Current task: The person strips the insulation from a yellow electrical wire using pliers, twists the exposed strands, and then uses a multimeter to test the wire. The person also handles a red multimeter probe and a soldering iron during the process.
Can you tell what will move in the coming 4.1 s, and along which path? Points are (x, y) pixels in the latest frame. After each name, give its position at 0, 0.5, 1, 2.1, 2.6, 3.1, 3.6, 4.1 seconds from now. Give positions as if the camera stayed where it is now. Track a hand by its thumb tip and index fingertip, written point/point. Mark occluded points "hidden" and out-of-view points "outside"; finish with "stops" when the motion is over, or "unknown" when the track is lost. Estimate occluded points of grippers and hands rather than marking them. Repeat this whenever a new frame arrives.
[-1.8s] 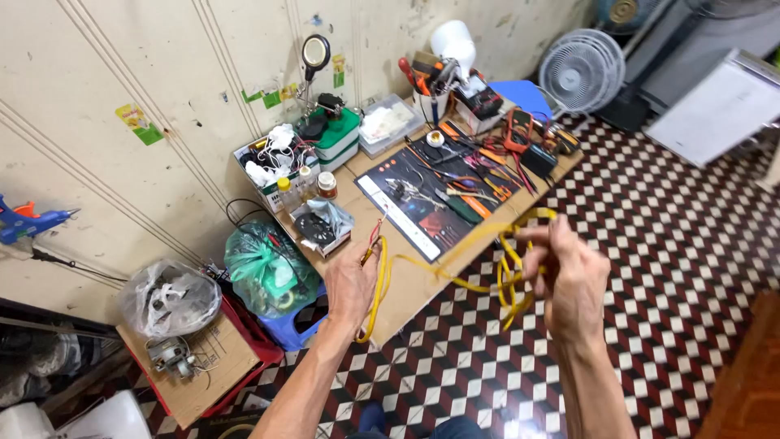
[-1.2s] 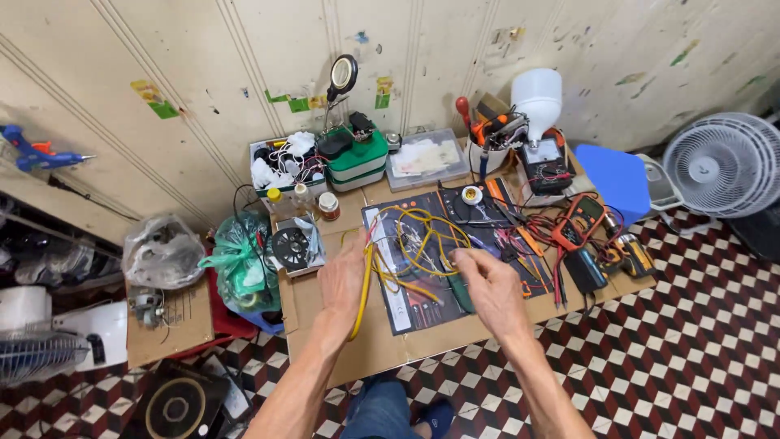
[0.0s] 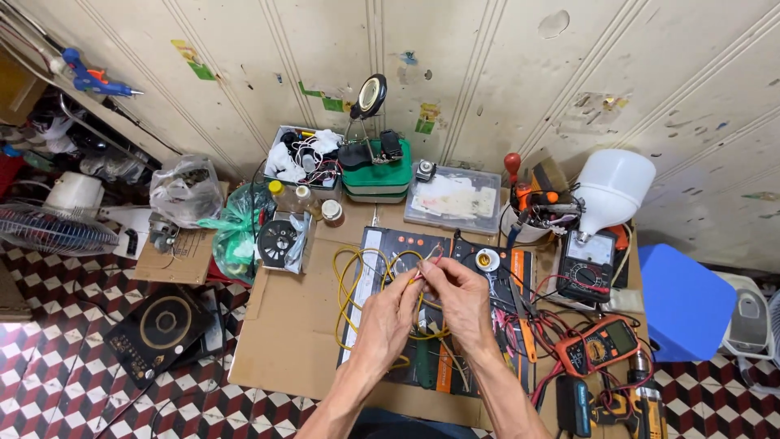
yellow electrical wire: (378, 287) (372, 274) (371, 284) (373, 279) (370, 301) (378, 284) (378, 273) (378, 262)
left hand: (417, 283)/(423, 271) (414, 283)/(415, 284) (411, 295)/(417, 290) (330, 288)/(340, 290) (99, 287)/(112, 285) (309, 281)/(323, 305) (39, 264)/(74, 255) (326, 276)/(354, 286)
right hand: (424, 266)/(419, 267) (438, 266)/(432, 265) (435, 249)/(433, 260) (365, 311)/(363, 301) (409, 346)/(410, 347) (314, 302)/(317, 298) (400, 276)/(400, 271) (385, 276)/(384, 275)

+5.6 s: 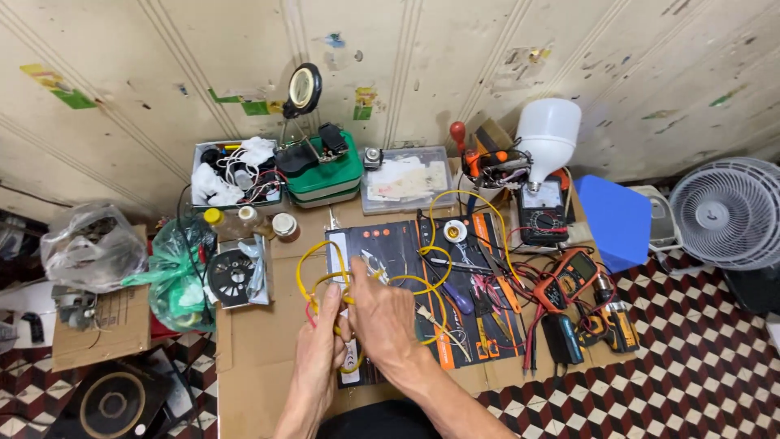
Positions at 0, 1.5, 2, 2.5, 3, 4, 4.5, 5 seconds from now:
yellow electrical wire: (390, 278) (409, 289) (412, 280) (370, 299) (388, 296) (402, 306) (399, 299) (399, 285)
left hand: (332, 294)/(343, 325) (333, 251)/(351, 261) (270, 257)/(277, 261) (457, 257)/(460, 290) (438, 297)/(450, 298) (496, 239)/(494, 234) (480, 223)/(481, 225) (447, 228)/(447, 226)
right hand: (357, 294)/(358, 269) (457, 292)/(459, 282) (654, 258)/(658, 257) (422, 338)/(437, 333) (493, 262)/(457, 261) (503, 305)/(482, 297) (504, 296)/(481, 295) (480, 288)/(462, 290)

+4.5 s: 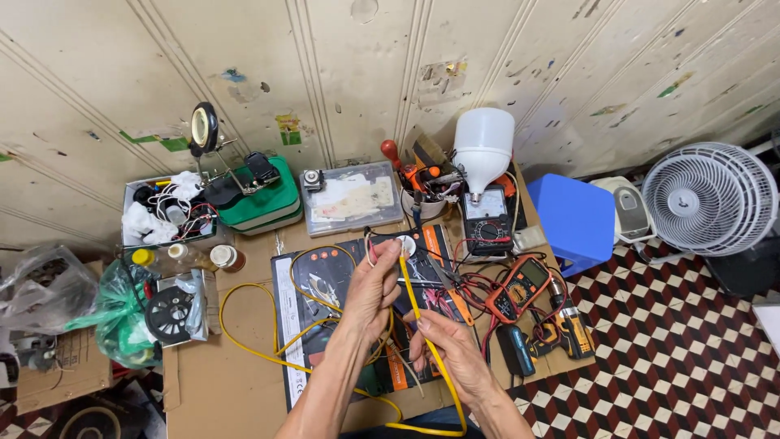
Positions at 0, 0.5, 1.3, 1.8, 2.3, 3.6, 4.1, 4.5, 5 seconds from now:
yellow electrical wire: (311, 335) (322, 316) (330, 314) (328, 308) (310, 314) (333, 296) (321, 317) (312, 321) (326, 307)
red multimeter probe: hidden hidden hidden hidden hidden (439, 258) (471, 252) (454, 227) (432, 295)
black multimeter probe: hidden hidden hidden hidden hidden hidden (463, 259) (448, 235) (429, 290)
left hand: (393, 247)/(398, 248) (370, 251)/(373, 248) (320, 312)/(329, 313) (293, 303)/(306, 301) (228, 328)/(235, 326) (440, 232)/(448, 244) (394, 289)/(376, 279) (432, 270)/(432, 271) (429, 275)/(443, 285)
right hand: (423, 322)/(405, 321) (412, 310)/(397, 312) (456, 294)/(451, 277) (419, 318)/(418, 299) (425, 282)/(426, 290) (467, 268)/(441, 284) (484, 232)/(471, 238) (480, 214)/(459, 217) (441, 282)/(435, 287)

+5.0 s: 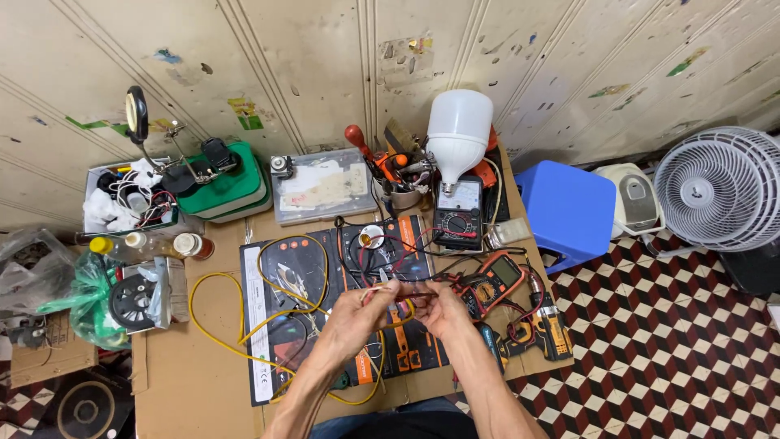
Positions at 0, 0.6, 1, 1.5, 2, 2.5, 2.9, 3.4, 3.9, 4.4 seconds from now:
yellow electrical wire: (280, 320) (282, 314) (295, 317) (267, 339) (246, 348) stops
red multimeter probe: (417, 294) (450, 251) (561, 233) (568, 276) (433, 327) (425, 328) (430, 326) (425, 334) (424, 329) (423, 339)
black multimeter probe: (414, 289) (422, 293) (484, 214) (582, 243) (393, 295) (379, 301) (383, 297) (373, 308) stops
orange digital multimeter: (490, 285) (477, 282) (463, 298) (458, 309) stops
left hand: (395, 286)/(413, 295) (357, 285)/(369, 310) (298, 297)/(305, 326) (302, 293)/(321, 309) (317, 299)/(323, 288) (325, 297)/(335, 287) (310, 295)/(332, 282) (329, 294)/(338, 287) (334, 299)/(343, 289) (333, 293)/(343, 287)
right hand: (427, 280)/(421, 286) (448, 268)/(426, 285) (554, 231)/(531, 221) (549, 257)/(548, 256) (406, 320)/(398, 299) (395, 323)/(389, 306) (400, 321)/(393, 305) (395, 330)/(390, 313) (398, 327)/(396, 310) (394, 333)/(391, 318)

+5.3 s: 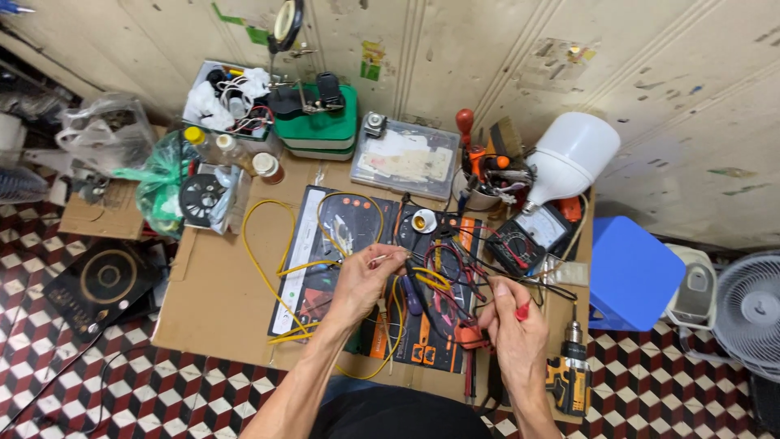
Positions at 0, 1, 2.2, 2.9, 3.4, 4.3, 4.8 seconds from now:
red multimeter probe: (522, 311) (447, 318) hidden hidden (472, 280) (467, 304) (469, 304)
black multimeter probe: (418, 291) hidden hidden hidden (436, 308) (439, 286) (440, 288)
left hand: (401, 258)/(404, 256) (427, 296)/(428, 275) (432, 295)/(427, 282) (430, 295)/(431, 287) (438, 279)/(437, 280) (429, 263)/(433, 264) (432, 269)/(434, 263)
right hand: (499, 287)/(488, 277) (432, 296)/(427, 282) (438, 290)/(423, 279) (434, 293)/(421, 279) (472, 280)/(464, 262) (444, 296)/(441, 281) (447, 294)/(445, 276)

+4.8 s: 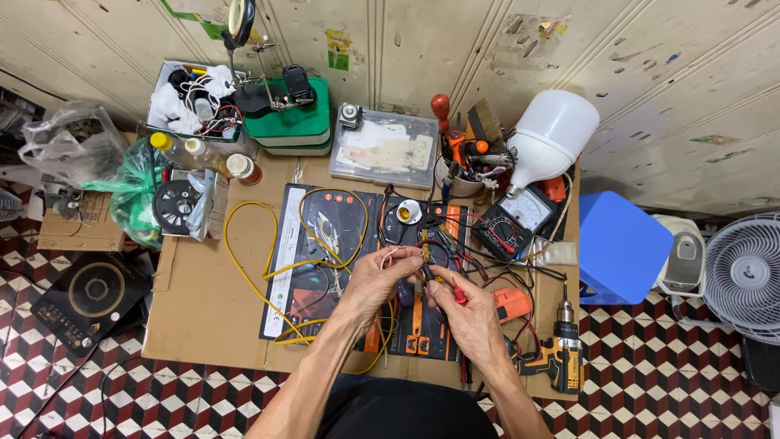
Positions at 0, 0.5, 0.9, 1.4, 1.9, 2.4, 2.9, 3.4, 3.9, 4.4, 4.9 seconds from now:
red multimeter probe: (457, 294) (466, 291) (440, 304) (427, 314) (427, 311) (429, 311) (425, 309) (425, 305) (424, 306) (468, 292) (436, 299)
black multimeter probe: (428, 280) (421, 289) (413, 289) hidden hidden hidden hidden hidden hidden (408, 289) hidden
left hand: (418, 261)/(420, 255) (414, 257)/(415, 254) (410, 257)/(411, 256) (409, 267)/(412, 257) (409, 266)/(414, 258) (417, 269)/(419, 260) (412, 278)/(417, 261) (411, 279)/(418, 261) (411, 279)/(417, 262) (410, 258)/(411, 257) (413, 269)/(414, 262)
right hand: (434, 285)/(432, 268) (474, 272)/(463, 237) (447, 272)/(422, 264) (422, 272)/(405, 258) (421, 272)/(405, 256) (424, 275)/(405, 257) (424, 275)/(409, 264) (420, 276)/(406, 266) (418, 277)/(404, 268) (465, 262)/(457, 256) (415, 267)/(409, 259)

